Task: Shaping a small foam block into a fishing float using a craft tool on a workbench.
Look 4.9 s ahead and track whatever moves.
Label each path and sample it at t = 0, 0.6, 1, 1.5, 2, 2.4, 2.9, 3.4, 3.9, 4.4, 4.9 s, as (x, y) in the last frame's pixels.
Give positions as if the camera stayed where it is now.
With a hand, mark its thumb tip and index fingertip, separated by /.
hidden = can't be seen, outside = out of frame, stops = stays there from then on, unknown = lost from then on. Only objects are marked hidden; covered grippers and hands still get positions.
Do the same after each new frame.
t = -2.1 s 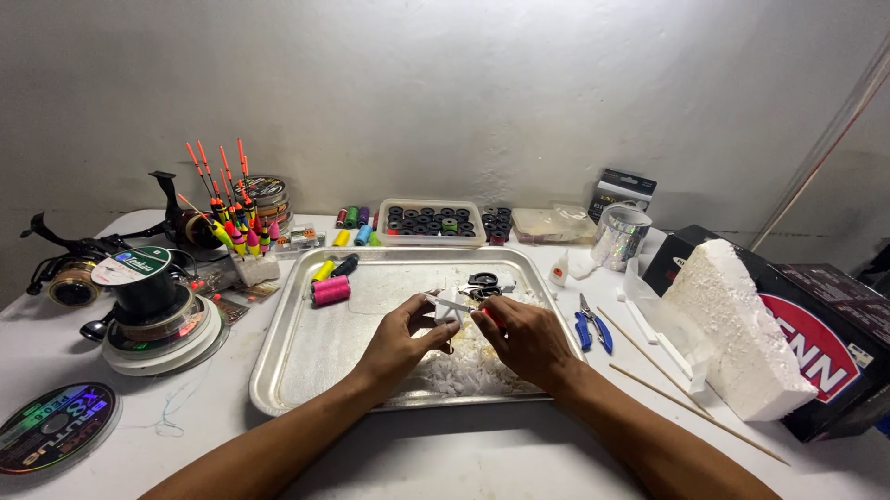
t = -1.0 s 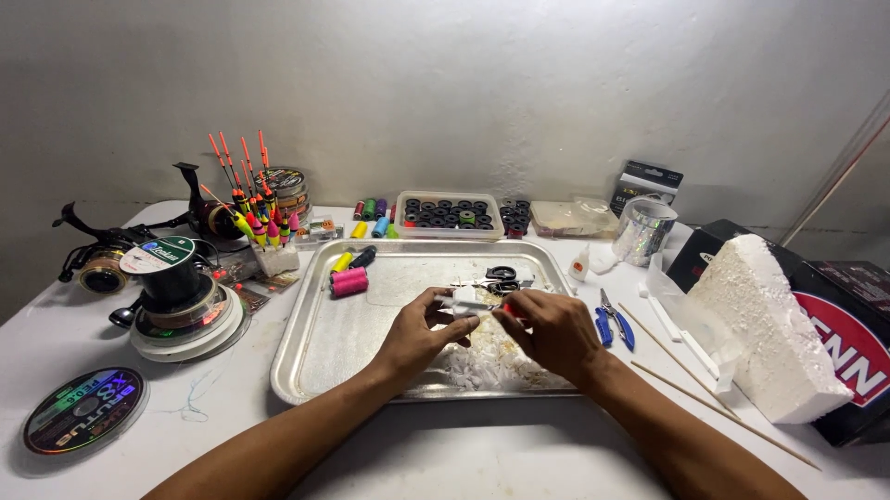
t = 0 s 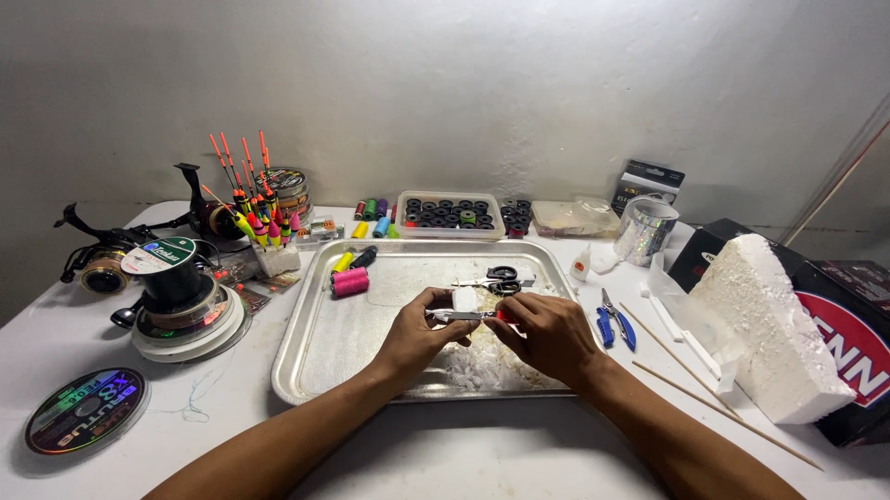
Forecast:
red-handled craft knife: (489, 315) (499, 310) (491, 316) (490, 312) (510, 304) (488, 315) (504, 307) (488, 315) (492, 314) (509, 304) (498, 306)
right hand: (490, 318)/(504, 319) (500, 313)/(513, 314) (493, 319)/(502, 321) (491, 314)/(499, 318) (504, 307)/(513, 313) (490, 317)/(503, 323) (502, 309)/(514, 315) (488, 318)/(496, 321) (492, 314)/(502, 317) (504, 308)/(512, 313) (496, 310)/(505, 314)

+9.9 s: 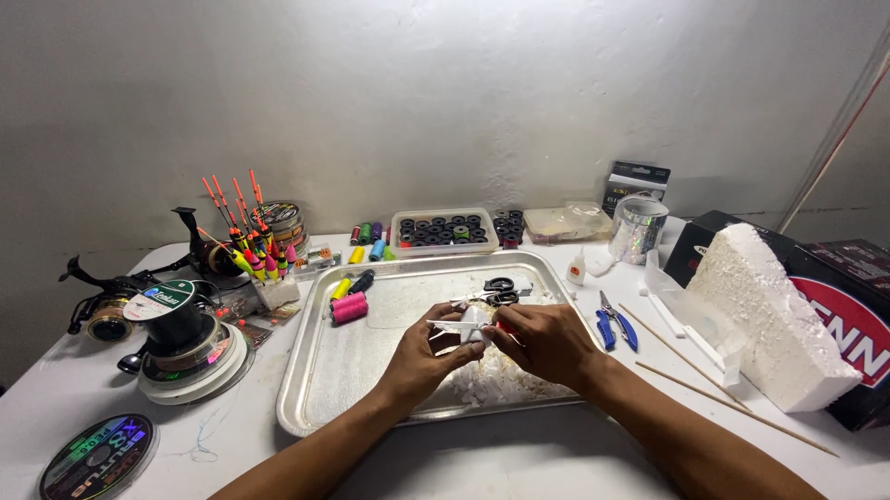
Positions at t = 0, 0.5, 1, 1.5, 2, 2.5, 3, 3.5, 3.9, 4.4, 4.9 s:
red-handled craft knife: (489, 326) (499, 317) (507, 312) (493, 326) (504, 310) (493, 327) (496, 321) (506, 314) (513, 311) (517, 309) (497, 313)
right hand: (490, 330)/(501, 331) (495, 323)/(507, 325) (502, 316)/(514, 323) (491, 330)/(502, 334) (502, 313)/(513, 319) (490, 333)/(504, 334) (493, 325)/(506, 327) (500, 318)/(516, 320) (509, 313)/(524, 318) (512, 311)/(527, 318) (491, 316)/(508, 329)

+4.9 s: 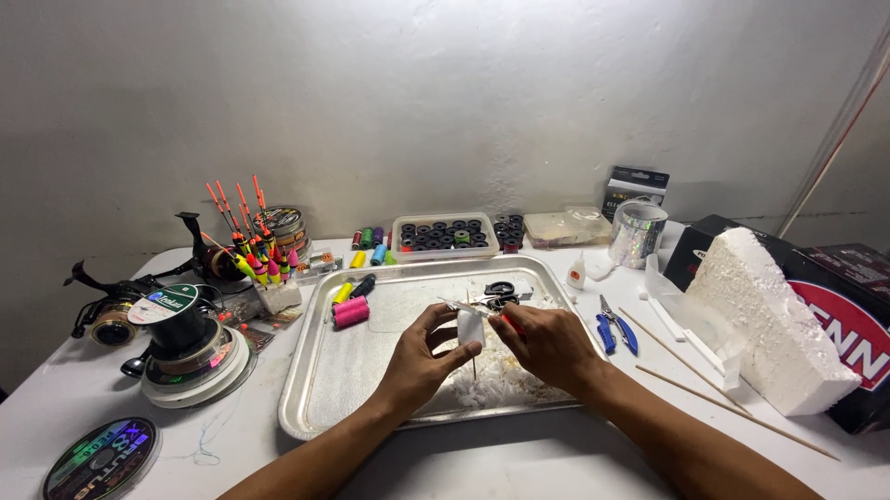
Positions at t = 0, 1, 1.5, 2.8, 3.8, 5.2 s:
left hand: (482, 347)/(467, 309) (474, 336)/(457, 308) (471, 332)/(454, 307) (464, 329)/(451, 303) (461, 329)/(449, 301) (470, 335)/(467, 305)

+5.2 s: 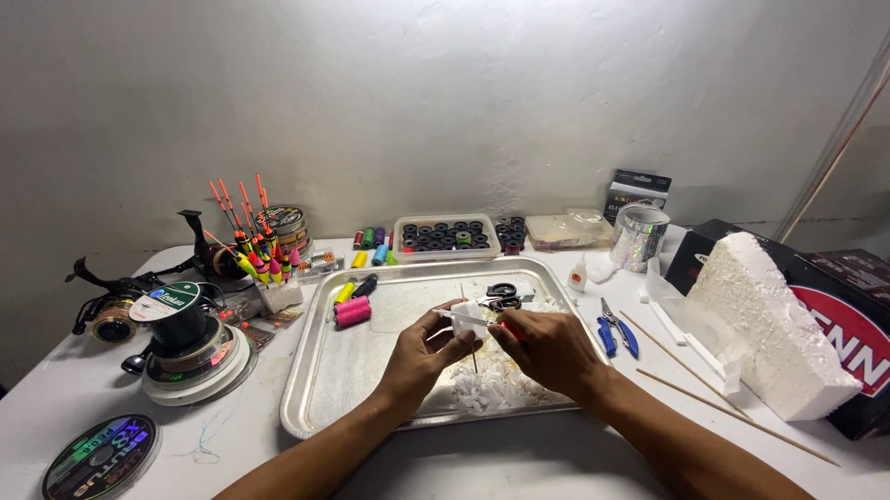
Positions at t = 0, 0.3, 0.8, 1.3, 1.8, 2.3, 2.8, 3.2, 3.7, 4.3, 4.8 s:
red-handled craft knife: (495, 325) (490, 330) (492, 325) (497, 319) (512, 314) (494, 329) (500, 322) (510, 315) (493, 325) (506, 316) (515, 314)
left hand: (472, 337)/(469, 306) (475, 342)/(475, 308) (474, 343)/(477, 320) (476, 343)/(481, 326) (474, 342)/(471, 307) (481, 345)/(474, 312) (483, 347)/(481, 325) (481, 346)/(465, 309) (481, 348)/(476, 312) (482, 346)/(477, 315) (478, 344)/(467, 305)
right hand: (494, 331)/(507, 336) (487, 336)/(503, 338) (490, 332)/(504, 331) (493, 327)/(512, 330) (509, 320)/(525, 326) (492, 332)/(509, 336) (496, 327)/(513, 330) (506, 320)/(526, 324) (491, 330)/(511, 334) (503, 323)/(523, 329) (512, 319)/(527, 322)

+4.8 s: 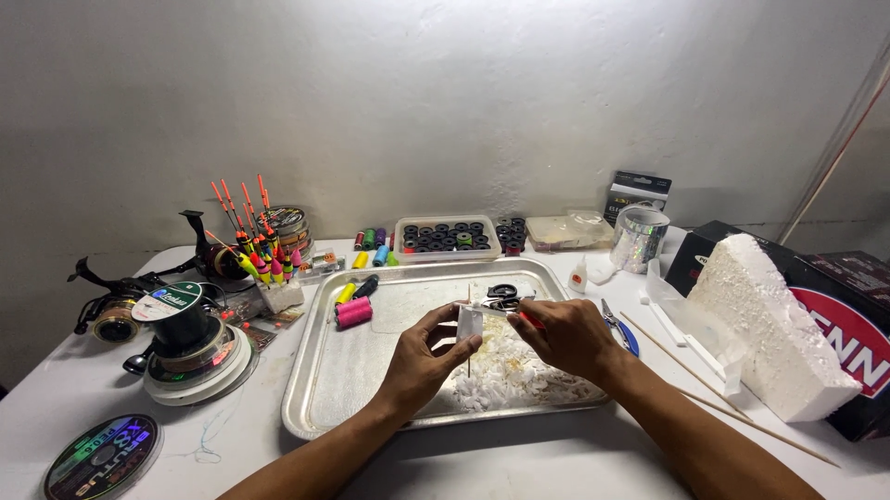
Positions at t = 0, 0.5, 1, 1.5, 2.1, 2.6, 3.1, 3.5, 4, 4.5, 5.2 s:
red-handled craft knife: (516, 314) (530, 306) (509, 318) (512, 304) (510, 310) (503, 318) (516, 307) (513, 310) (495, 326) stops
left hand: (479, 344)/(468, 305) (475, 338)/(463, 297) (481, 348)/(475, 309) (479, 348)/(469, 310) (478, 342)/(474, 311) (476, 354)/(476, 315) (461, 331)/(462, 300) (462, 328)/(458, 300) (474, 339)/(468, 302) stops
right hand: (513, 319)/(528, 322) (526, 311)/(536, 319) (477, 336)/(483, 302) (494, 312)/(496, 309) (493, 316)/(491, 303) (486, 330)/(491, 319) (509, 318)/(500, 303) (500, 320)/(498, 309) (493, 333)/(501, 333) stops

